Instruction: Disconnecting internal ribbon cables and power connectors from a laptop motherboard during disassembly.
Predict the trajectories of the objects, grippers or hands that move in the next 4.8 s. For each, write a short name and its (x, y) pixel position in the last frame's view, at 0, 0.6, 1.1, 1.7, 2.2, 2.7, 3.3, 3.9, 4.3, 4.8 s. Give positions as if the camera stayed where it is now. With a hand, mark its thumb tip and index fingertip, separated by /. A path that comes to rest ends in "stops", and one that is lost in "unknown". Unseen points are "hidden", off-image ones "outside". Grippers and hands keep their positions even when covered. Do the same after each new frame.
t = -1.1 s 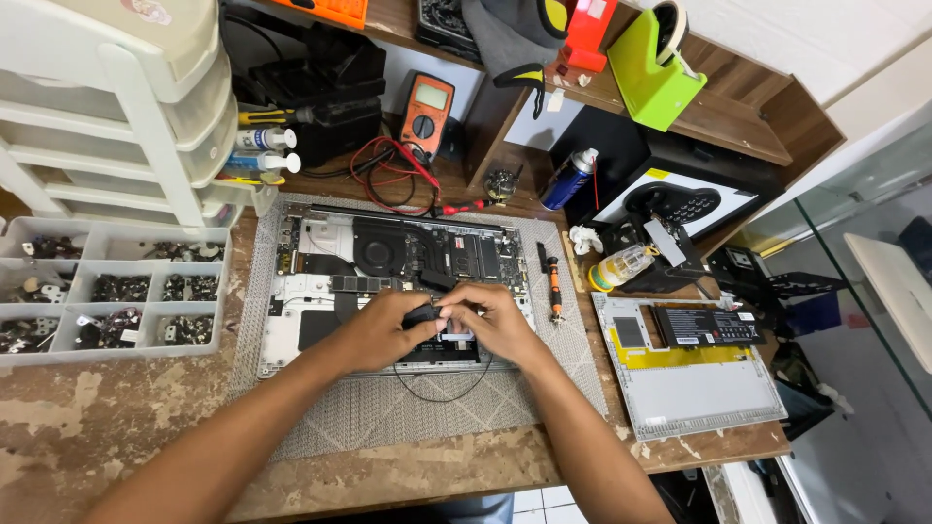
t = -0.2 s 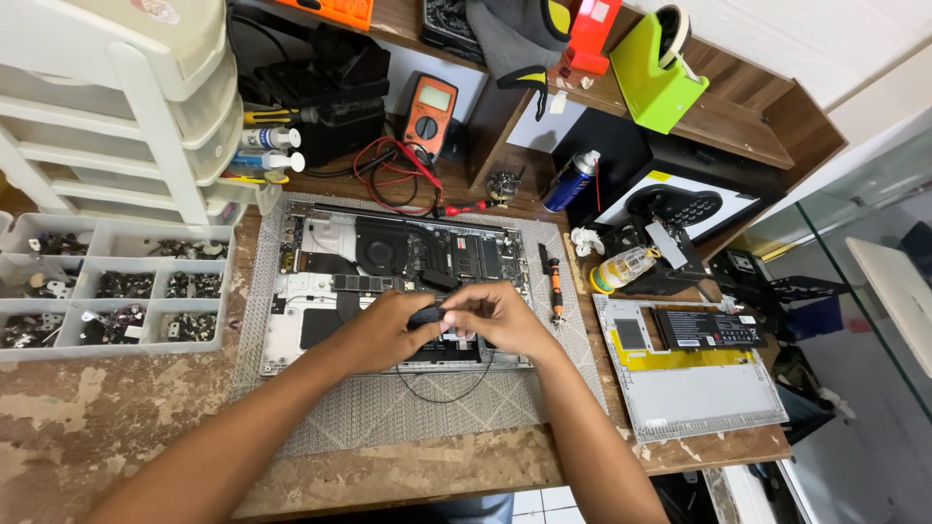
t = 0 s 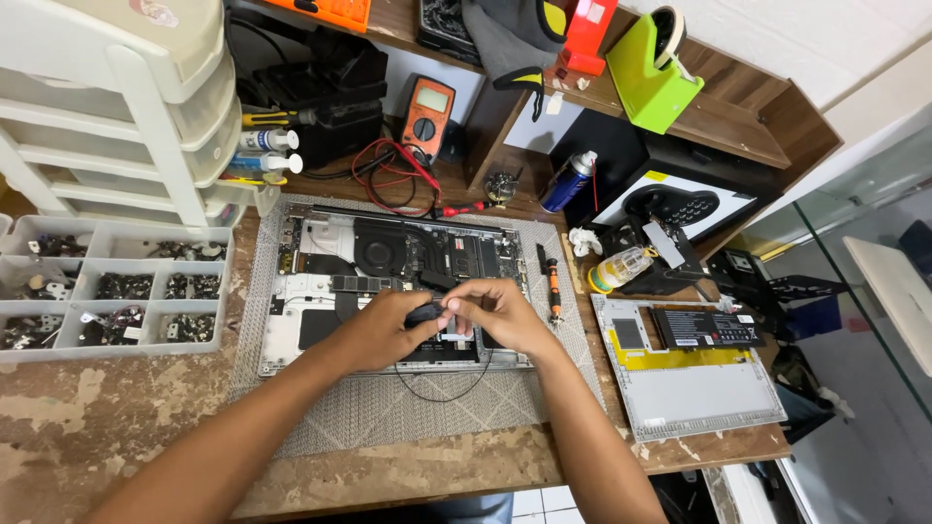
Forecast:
left hand: (445, 322)/(425, 337) (442, 325)/(424, 342) (442, 327)/(422, 343) (440, 328)/(418, 341) (438, 329)/(421, 342) (435, 324)/(424, 338) (439, 323)/(429, 337) (445, 322)/(435, 336) (449, 334)/(434, 333) (446, 304)/(440, 318)
right hand: (448, 305)/(438, 305) (442, 308)/(435, 309) (444, 314)/(439, 309) (447, 319)/(443, 314) (444, 322)/(439, 320) (437, 316)/(438, 319) (436, 313)/(436, 318) (441, 321)/(438, 321) (446, 313)/(442, 318) (462, 294)/(459, 298)

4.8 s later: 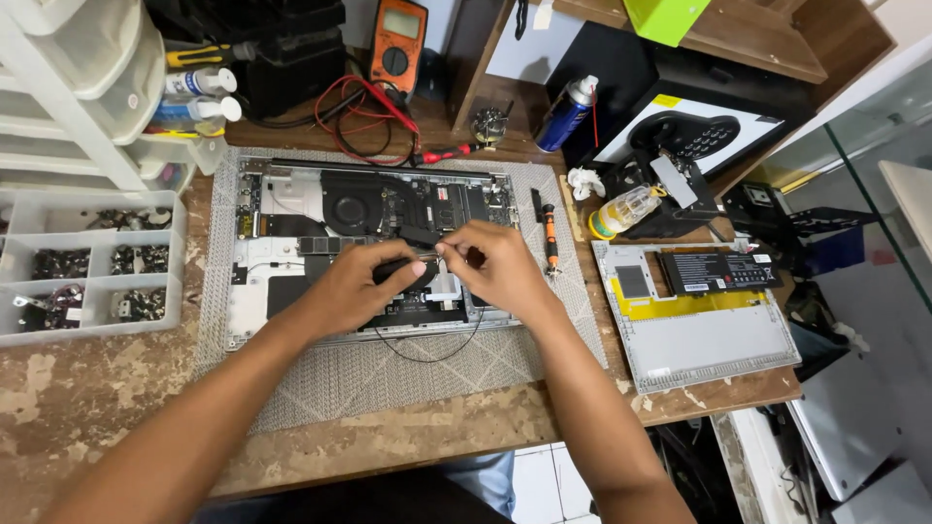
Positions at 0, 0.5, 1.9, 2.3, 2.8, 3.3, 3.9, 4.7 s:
small black laptop speaker with wire: (392, 268) (381, 264) (370, 250) (377, 220) (389, 228) (397, 233) (405, 235) (405, 238)
left hand: (423, 262)/(419, 277) (405, 265)/(408, 271) (387, 248)/(403, 254) (380, 229)/(403, 206) (406, 243)/(399, 204) (402, 244)/(404, 198) (402, 250)/(406, 201) (384, 238)/(406, 202)
right hand: (443, 249)/(440, 254) (422, 266)/(419, 268) (426, 270)/(420, 269) (464, 235)/(449, 233) (431, 257)/(427, 247) (431, 251)/(424, 244) (433, 246)/(428, 238) (427, 261)/(419, 241)

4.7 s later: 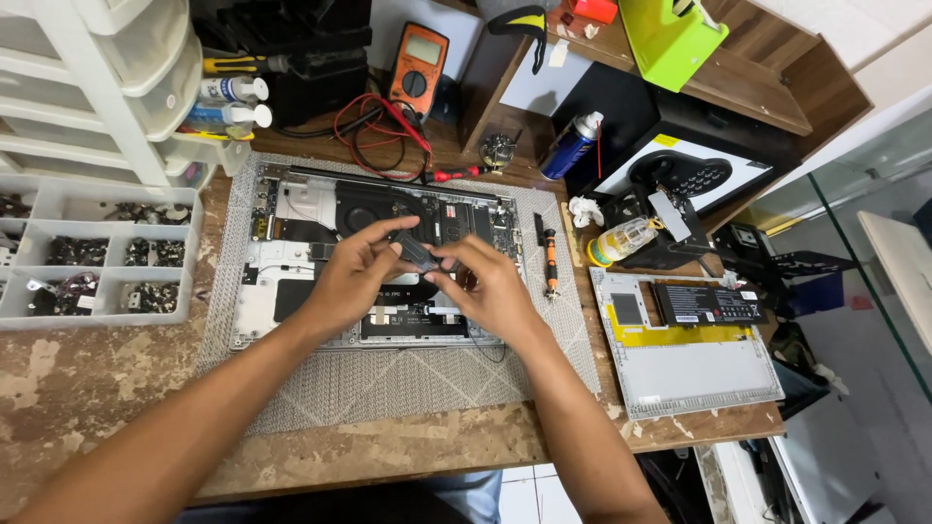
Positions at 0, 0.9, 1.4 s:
left hand: (395, 251)/(419, 218) (400, 248)/(426, 218) (418, 277)/(430, 228)
right hand: (434, 275)/(428, 256) (428, 291)/(426, 272) (425, 295)/(431, 273)

